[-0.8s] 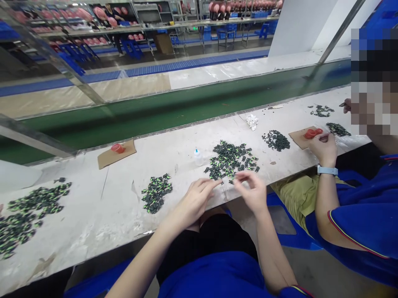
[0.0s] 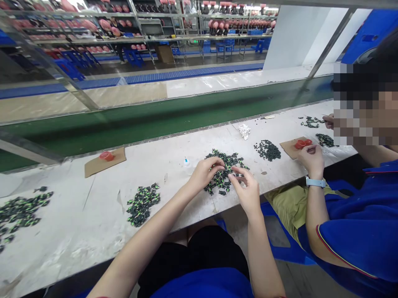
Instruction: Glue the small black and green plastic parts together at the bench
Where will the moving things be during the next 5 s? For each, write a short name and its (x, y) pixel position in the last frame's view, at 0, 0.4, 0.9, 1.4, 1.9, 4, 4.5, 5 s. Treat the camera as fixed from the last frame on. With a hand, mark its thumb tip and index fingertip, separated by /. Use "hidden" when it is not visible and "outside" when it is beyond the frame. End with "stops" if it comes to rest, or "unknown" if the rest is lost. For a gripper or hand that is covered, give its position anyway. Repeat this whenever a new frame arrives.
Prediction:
assembled black and green part: (229, 171) (214, 192) (204, 200) (205, 199) (223, 175) hidden hidden hidden
left hand: (222, 166)/(225, 167) (214, 192)/(211, 179) (205, 200)/(205, 184) (209, 200)/(207, 187) (186, 207)/(188, 192) unknown
right hand: (231, 174)/(230, 168) (216, 194)/(215, 190) (209, 202)/(201, 199) (208, 202)/(203, 202) (222, 180)/(223, 179) unknown

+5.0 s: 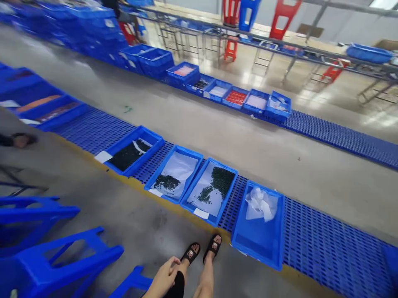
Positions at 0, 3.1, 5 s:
bunch of dark green plastic parts: (221, 180) (203, 171) hidden
right hand: (215, 269)/(218, 259) (209, 161)/(206, 159) unknown

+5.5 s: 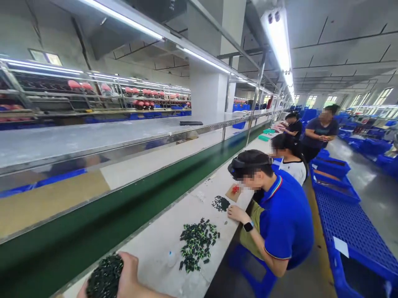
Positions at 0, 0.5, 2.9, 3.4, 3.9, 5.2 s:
bunch of dark green plastic parts: outside (119, 258) (121, 252) (131, 254) (131, 262) (125, 267)
pile of assembled black and green parts: (198, 243) (198, 243) (198, 243) (198, 243) (198, 243) (196, 218)

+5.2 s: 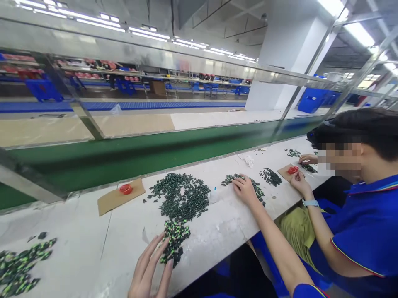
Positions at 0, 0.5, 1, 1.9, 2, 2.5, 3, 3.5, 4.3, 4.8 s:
small glue bottle with blue tip: (215, 195) (215, 195) (215, 195) (213, 181) (224, 180) (239, 196) (232, 205) (227, 213) (223, 214) (223, 214)
pile of assembled black and green parts: (247, 187) (255, 191) (249, 188) stops
small black and green part: hidden hidden hidden hidden hidden (166, 222) (207, 229) stops
right hand: (234, 185)/(229, 183) (233, 183)/(229, 182) (218, 198)/(226, 179) (215, 186)/(212, 185) (226, 188)/(222, 187) (242, 197)/(240, 200) (235, 204)/(232, 204) (227, 208)/(231, 217) (223, 210)/(225, 218) (223, 210)/(225, 218)

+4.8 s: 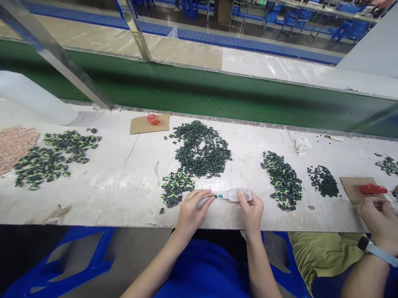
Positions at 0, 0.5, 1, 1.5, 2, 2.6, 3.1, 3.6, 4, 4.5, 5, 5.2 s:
small glue bottle with blue tip: (236, 195) (237, 195) (237, 196) (248, 186) (244, 177) stops
small black and green part: (215, 196) (215, 196) (215, 196) (215, 197) (214, 197) (216, 196) (218, 196) (218, 200) (218, 201) (220, 205) (220, 210) (216, 210)
tiny dark green plastic piece: hidden hidden hidden hidden hidden (223, 193) (229, 193) (221, 200) (220, 201) (222, 206) (222, 210) (218, 209)
left hand: (211, 197)/(214, 194) (211, 197)/(213, 194) (212, 197)/(214, 195) (212, 196)/(214, 190) (207, 175)/(211, 178) (218, 196)/(222, 189) (212, 195)/(216, 195) (215, 199)/(218, 200) (215, 203)/(218, 200) (216, 208)/(222, 206) (214, 209)/(222, 212) (211, 206)/(217, 211)
right hand: (238, 190)/(236, 198) (241, 190)/(240, 202) (239, 190)/(239, 199) (243, 191)/(251, 192) (236, 181)/(252, 173) (226, 195)/(226, 191) (227, 196)/(228, 194) (222, 203)/(218, 200) (221, 205)/(217, 202) (220, 209)/(220, 211) (218, 212)/(223, 217) (216, 211)/(216, 214)

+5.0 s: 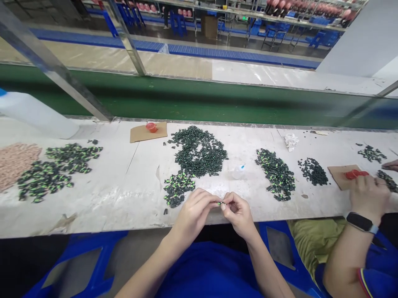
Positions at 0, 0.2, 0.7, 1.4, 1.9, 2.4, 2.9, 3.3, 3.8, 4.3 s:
small glue bottle with blue tip: (238, 172) (238, 172) (238, 172) (238, 172) (234, 183) (243, 190) (231, 190) stops
small black and green part: hidden hidden hidden (193, 185) (208, 194) stops
left hand: (215, 202)/(223, 203) (212, 199)/(218, 203) (210, 199)/(217, 203) (192, 185)/(194, 187) (204, 192)/(206, 194) (207, 193)/(211, 193) stops
right hand: (219, 204)/(224, 209) (217, 204)/(217, 207) (213, 203)/(218, 211) (248, 180)/(256, 172) (226, 185)/(235, 183) (237, 189)/(238, 189) (229, 188)/(229, 192) stops

